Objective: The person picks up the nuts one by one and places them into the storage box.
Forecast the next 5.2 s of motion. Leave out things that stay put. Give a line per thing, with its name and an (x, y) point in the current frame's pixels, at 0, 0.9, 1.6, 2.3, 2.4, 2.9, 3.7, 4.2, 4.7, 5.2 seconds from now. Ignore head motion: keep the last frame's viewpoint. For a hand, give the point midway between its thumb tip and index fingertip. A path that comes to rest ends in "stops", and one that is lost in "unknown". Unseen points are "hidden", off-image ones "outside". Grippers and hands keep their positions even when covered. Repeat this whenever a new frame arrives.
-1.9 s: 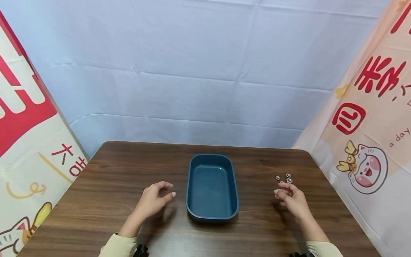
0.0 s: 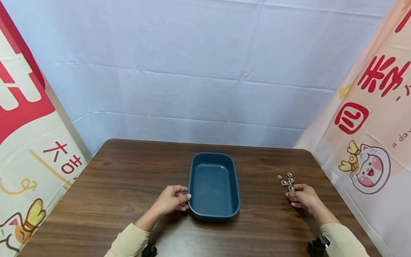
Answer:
silver metal nut: (291, 188) (289, 189) (290, 188) (277, 187) (274, 187) (260, 180) (244, 180) (238, 176) (228, 172) (220, 168)
right hand: (295, 190) (292, 191) (293, 188) (280, 187) (277, 186) (264, 180) (249, 180) (242, 177) (233, 173) (224, 169)

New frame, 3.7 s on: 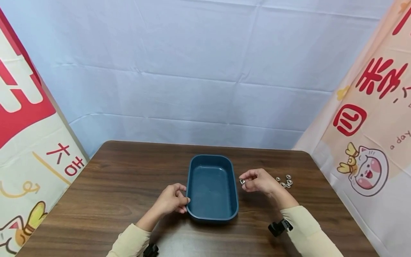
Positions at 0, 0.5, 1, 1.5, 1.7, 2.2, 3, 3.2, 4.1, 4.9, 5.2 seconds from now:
silver metal nut: (243, 181) (236, 177) (226, 173) (218, 170) (215, 169) (208, 168) (200, 173) (200, 173) (197, 170) stops
right hand: (247, 182) (240, 179) (231, 175) (223, 171) (220, 170) (213, 168) (205, 173) (206, 173) (207, 171) (209, 172) (214, 173)

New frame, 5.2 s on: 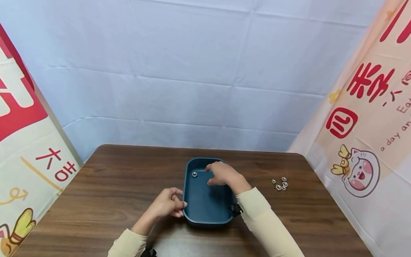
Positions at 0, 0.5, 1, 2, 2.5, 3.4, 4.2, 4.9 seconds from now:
right hand: (211, 177) (220, 177) (230, 178) (257, 185) (265, 190) (280, 191) stops

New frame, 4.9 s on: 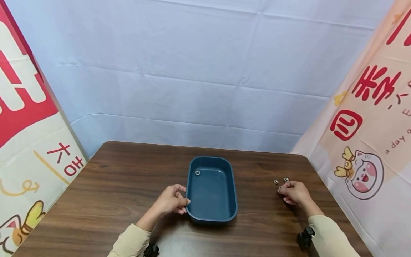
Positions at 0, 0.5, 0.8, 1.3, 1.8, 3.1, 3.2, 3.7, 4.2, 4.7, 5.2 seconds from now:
silver metal nut: (280, 189) (282, 184) (281, 184) (276, 184) (266, 182) (241, 170) (239, 169) (228, 167) (219, 167) (213, 167) (208, 168)
right hand: (285, 190) (285, 185) (284, 184) (279, 185) (269, 183) (244, 171) (243, 170) (232, 169) (223, 169) (217, 168) (214, 168)

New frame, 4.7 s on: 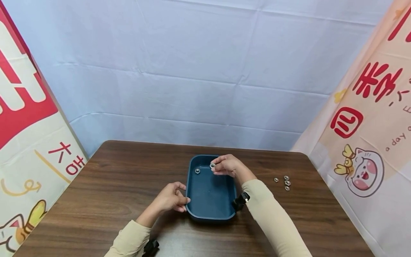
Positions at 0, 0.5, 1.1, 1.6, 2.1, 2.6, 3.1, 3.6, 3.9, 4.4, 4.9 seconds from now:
silver metal nut: (213, 166) (208, 167) (202, 172) (197, 177) stops
right hand: (217, 166) (214, 166) (209, 170) (211, 170) (208, 176) (212, 178) (223, 180) (238, 182) (248, 182) (260, 187) (269, 189)

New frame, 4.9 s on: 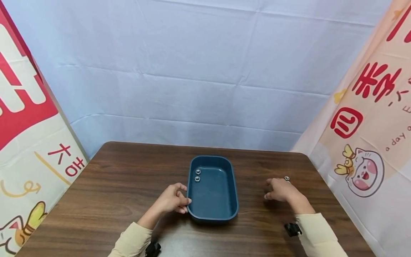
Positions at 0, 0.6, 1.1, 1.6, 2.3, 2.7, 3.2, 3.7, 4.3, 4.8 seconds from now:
silver metal nut: (276, 180) (276, 180) (276, 180) (276, 180) (271, 181) (269, 182) (269, 178) (268, 176) (258, 175) (250, 172)
right hand: (270, 190) (275, 184) (282, 177) (281, 179) (275, 182) (273, 184) (273, 178) (272, 175) (263, 175) (254, 172)

